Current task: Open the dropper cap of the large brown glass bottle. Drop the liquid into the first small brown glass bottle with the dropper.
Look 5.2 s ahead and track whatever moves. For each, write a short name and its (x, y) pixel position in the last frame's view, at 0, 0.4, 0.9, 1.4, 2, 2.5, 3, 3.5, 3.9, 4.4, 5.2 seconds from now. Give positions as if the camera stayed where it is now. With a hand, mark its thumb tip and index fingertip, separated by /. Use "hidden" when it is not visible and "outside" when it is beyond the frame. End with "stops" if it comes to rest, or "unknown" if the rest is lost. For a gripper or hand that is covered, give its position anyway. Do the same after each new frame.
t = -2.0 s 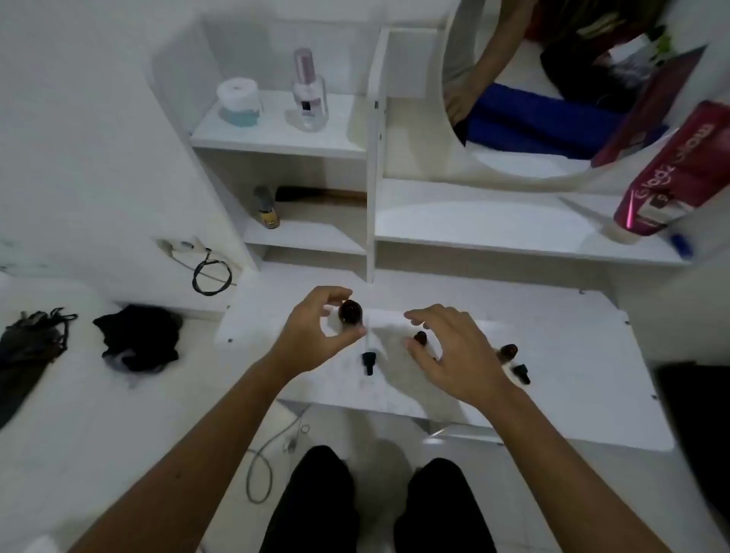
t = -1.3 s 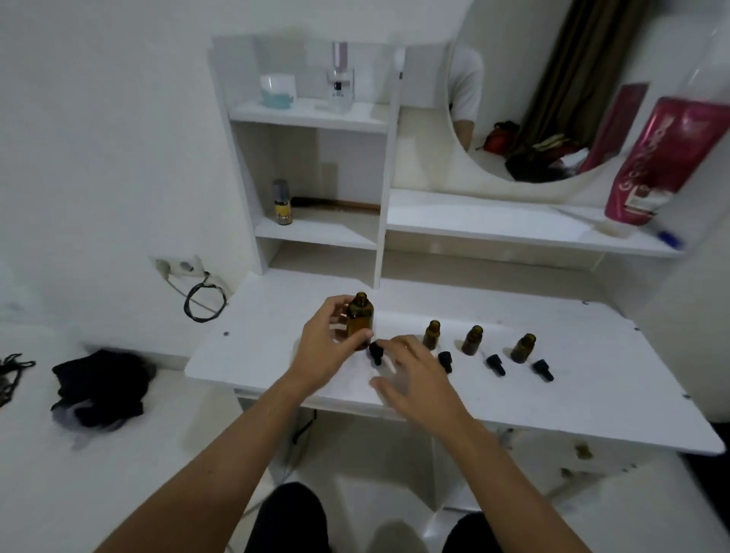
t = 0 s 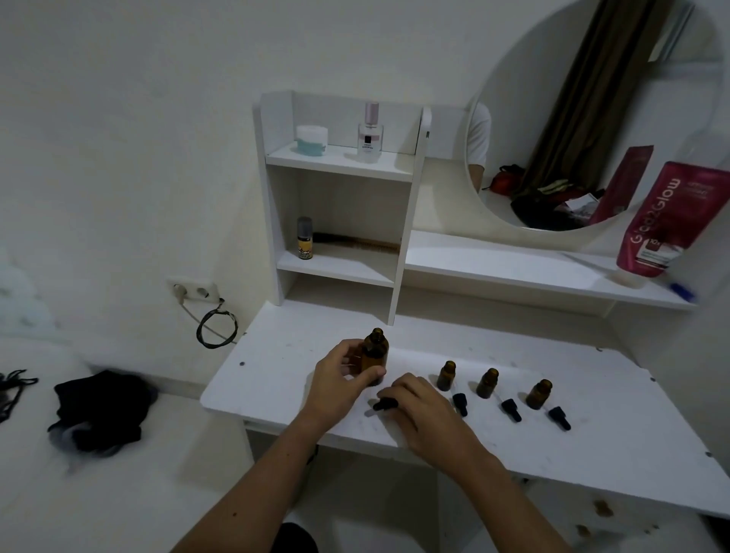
large black dropper cap with glass pipette: (386, 404) (410, 306) (398, 295) (405, 286) (380, 328) (379, 332) (380, 327) (435, 288) (489, 326) (466, 339) (456, 346)
left hand: (382, 369)/(367, 343) (382, 369)/(368, 344) (383, 367)/(368, 344) (382, 367)/(368, 345) (382, 365)/(370, 343) (382, 366)/(370, 345) (382, 367)/(369, 346) (397, 381)/(364, 363) (457, 385)/(440, 354) (449, 376)/(448, 365) (450, 376)/(448, 365)
right hand: (386, 409)/(375, 394) (411, 315)/(411, 297) (399, 301)/(399, 288) (407, 289)/(404, 279) (380, 320)/(378, 310) (382, 316)/(377, 320) (386, 314)/(381, 315) (450, 272)/(446, 269) (505, 314)/(499, 311) (480, 329)/(475, 328) (466, 338)/(460, 340)

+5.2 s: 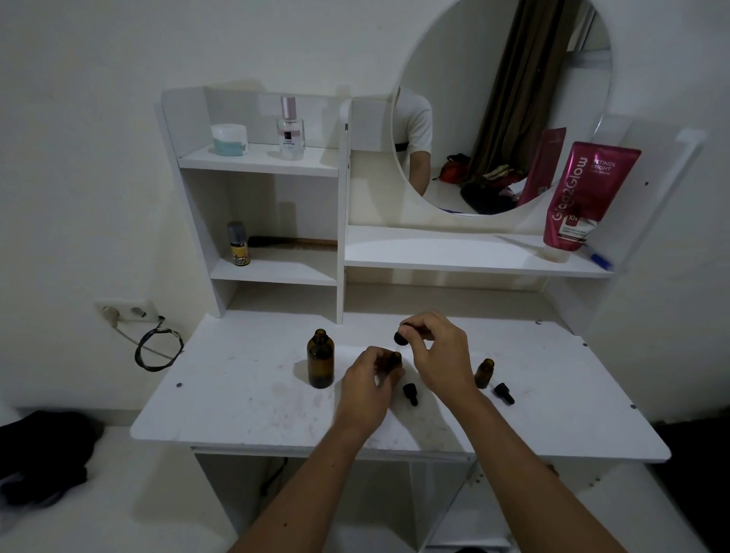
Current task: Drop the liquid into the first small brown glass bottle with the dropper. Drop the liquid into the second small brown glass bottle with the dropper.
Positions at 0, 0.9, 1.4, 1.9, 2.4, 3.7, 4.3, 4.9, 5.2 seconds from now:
large black dropper cap with glass pipette: (401, 337) (387, 298) (337, 293) (321, 328) (325, 303) (402, 341) (400, 339) (405, 309) (366, 292)
left hand: (398, 368)/(396, 357) (339, 386)/(324, 375) (331, 372)/(311, 350) (330, 370)/(310, 349) (331, 374)/(305, 351) (396, 366)/(393, 355) (395, 367)/(392, 355) (386, 375)/(376, 356) (329, 379)/(313, 371)
right hand: (408, 329)/(402, 332) (400, 286)/(397, 278) (347, 281)/(345, 273) (325, 316)/(323, 318) (333, 292)/(331, 285) (408, 331)/(405, 332) (408, 330)/(403, 334) (415, 300)/(412, 294) (377, 283)/(374, 274)

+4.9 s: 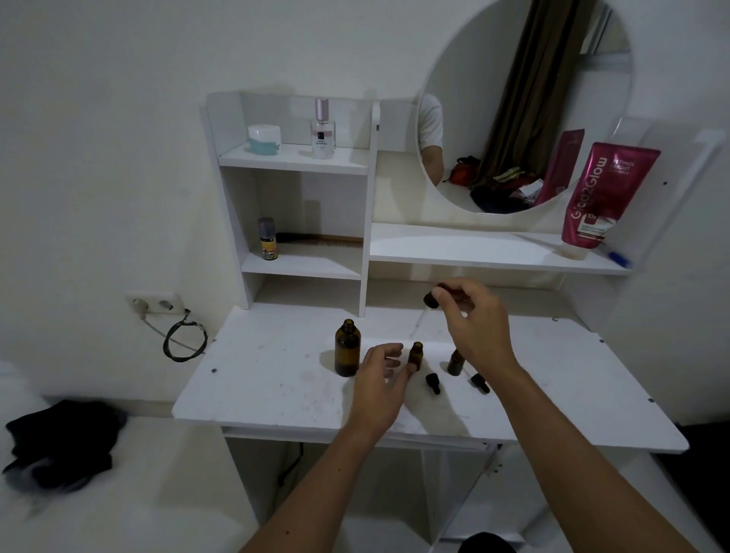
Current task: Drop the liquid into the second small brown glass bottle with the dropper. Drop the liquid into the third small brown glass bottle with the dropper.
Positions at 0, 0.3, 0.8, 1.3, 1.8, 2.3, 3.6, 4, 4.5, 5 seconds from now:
large black dropper cap with glass pipette: (431, 300) (395, 283) (367, 280) (364, 285) (349, 320) (350, 310) (433, 317) (425, 328) (425, 326) (400, 284)
left hand: (410, 363)/(400, 346) (357, 366)/(342, 358) (356, 359)/(339, 336) (355, 359)/(338, 338) (355, 358)/(339, 339) (355, 358)/(337, 340) (421, 357)/(414, 342) (418, 358)/(414, 345) (418, 357)/(413, 344) (374, 378)/(366, 368)
right hand: (441, 292)/(437, 286) (406, 274)/(404, 266) (375, 269)/(372, 263) (371, 275)/(369, 269) (353, 311)/(353, 314) (355, 302)/(351, 299) (440, 309)/(437, 305) (430, 318)/(427, 319) (430, 317)/(426, 317) (411, 276)/(408, 266)

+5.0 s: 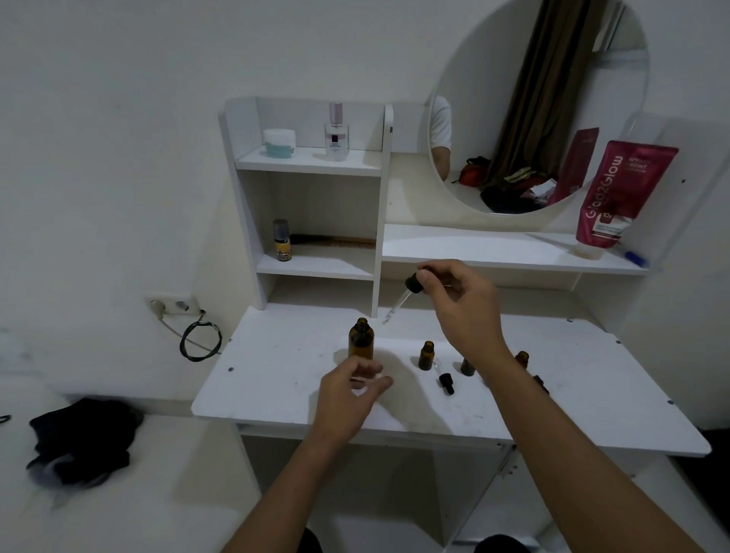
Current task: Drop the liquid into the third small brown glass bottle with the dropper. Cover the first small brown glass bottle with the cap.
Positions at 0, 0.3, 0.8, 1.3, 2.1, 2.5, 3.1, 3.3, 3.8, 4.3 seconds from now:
large black dropper cap with glass pipette: (414, 284) (391, 282) (361, 312) stops
small black dropper cap: (446, 383) (446, 383) (446, 383) (446, 383) (446, 383) (450, 381) (455, 334) (441, 339) (427, 344) (426, 344)
left hand: (388, 377)/(380, 368) (369, 364)/(340, 339) (367, 359)/(352, 339) (365, 361)/(350, 340) (426, 376)/(409, 351) (435, 360)/(424, 341) (430, 358)/(425, 346) stops
right hand: (425, 275)/(422, 266) (401, 273)/(397, 265) (364, 303)/(363, 296) (374, 314)/(373, 302) (445, 390)/(458, 381) (454, 390)/(458, 389) (465, 339)/(465, 328) (449, 341)/(446, 329) (431, 341)/(428, 333) (423, 339)/(431, 337)

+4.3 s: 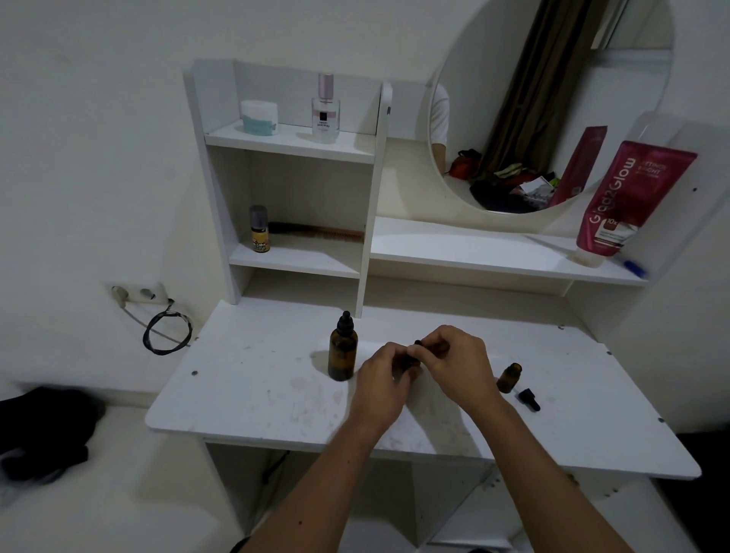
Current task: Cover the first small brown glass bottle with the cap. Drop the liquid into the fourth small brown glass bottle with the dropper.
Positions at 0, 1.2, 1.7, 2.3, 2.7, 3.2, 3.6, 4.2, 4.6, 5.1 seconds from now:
large black dropper cap with glass pipette: (346, 323) (346, 323) (346, 323) (346, 323) (346, 323) (346, 322) (344, 322) (358, 274) (472, 292) (508, 326)
left hand: (415, 366)/(412, 353) (412, 363)/(410, 353) (414, 362)/(410, 352) (409, 366)/(409, 357) (407, 376)/(392, 351) (353, 360)/(333, 336) (353, 357)/(337, 341) (355, 358)/(335, 337) (369, 376)/(335, 355) (478, 385)/(454, 352)
right hand: (412, 347)/(420, 345) (410, 353)/(417, 334) (415, 350)/(412, 337) (410, 350)/(415, 348) (411, 328)/(426, 306) (345, 321)/(344, 315) (343, 312)/(347, 320) (367, 265)/(363, 263) (485, 282)/(483, 278) (521, 319)/(518, 314)

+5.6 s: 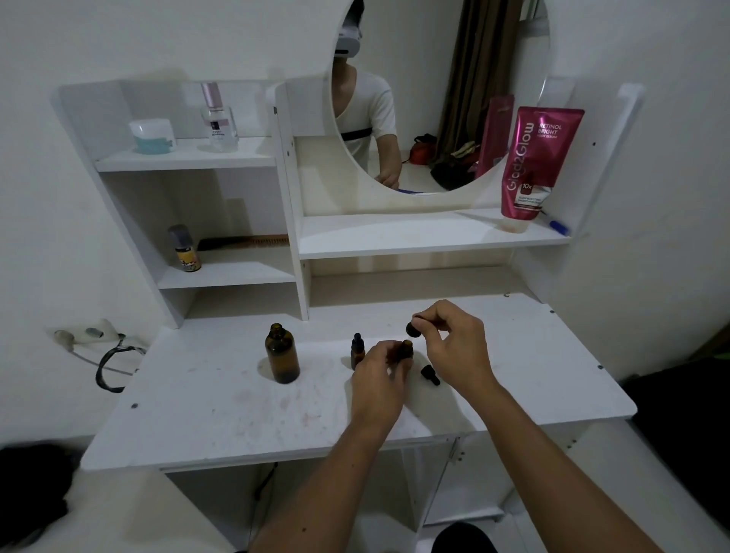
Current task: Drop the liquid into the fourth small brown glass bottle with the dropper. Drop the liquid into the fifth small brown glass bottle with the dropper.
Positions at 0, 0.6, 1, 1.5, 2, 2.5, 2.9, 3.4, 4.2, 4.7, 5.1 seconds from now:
large black dropper cap with glass pipette: (413, 330) (410, 325) (416, 299) (314, 289) (283, 294) (281, 325) (281, 324) (284, 277) (423, 300) (418, 316) (411, 327)
left hand: (406, 357)/(405, 345) (403, 357)/(402, 345) (384, 373)/(375, 355) (289, 370)/(258, 358) (290, 366)/(270, 348) (290, 366)/(270, 349) (289, 365)/(270, 348) (286, 372)/(255, 354) (399, 377)/(383, 348) (409, 359)/(405, 345) (406, 357)/(406, 346)
right hand: (422, 320)/(418, 325) (416, 316)/(409, 318) (422, 293)/(417, 287) (317, 281)/(314, 272) (282, 287)/(276, 279) (272, 314)/(274, 319) (272, 315)/(271, 315) (283, 269)/(278, 261) (431, 294)/(429, 285) (425, 309)/(422, 304) (417, 319)/(410, 320)

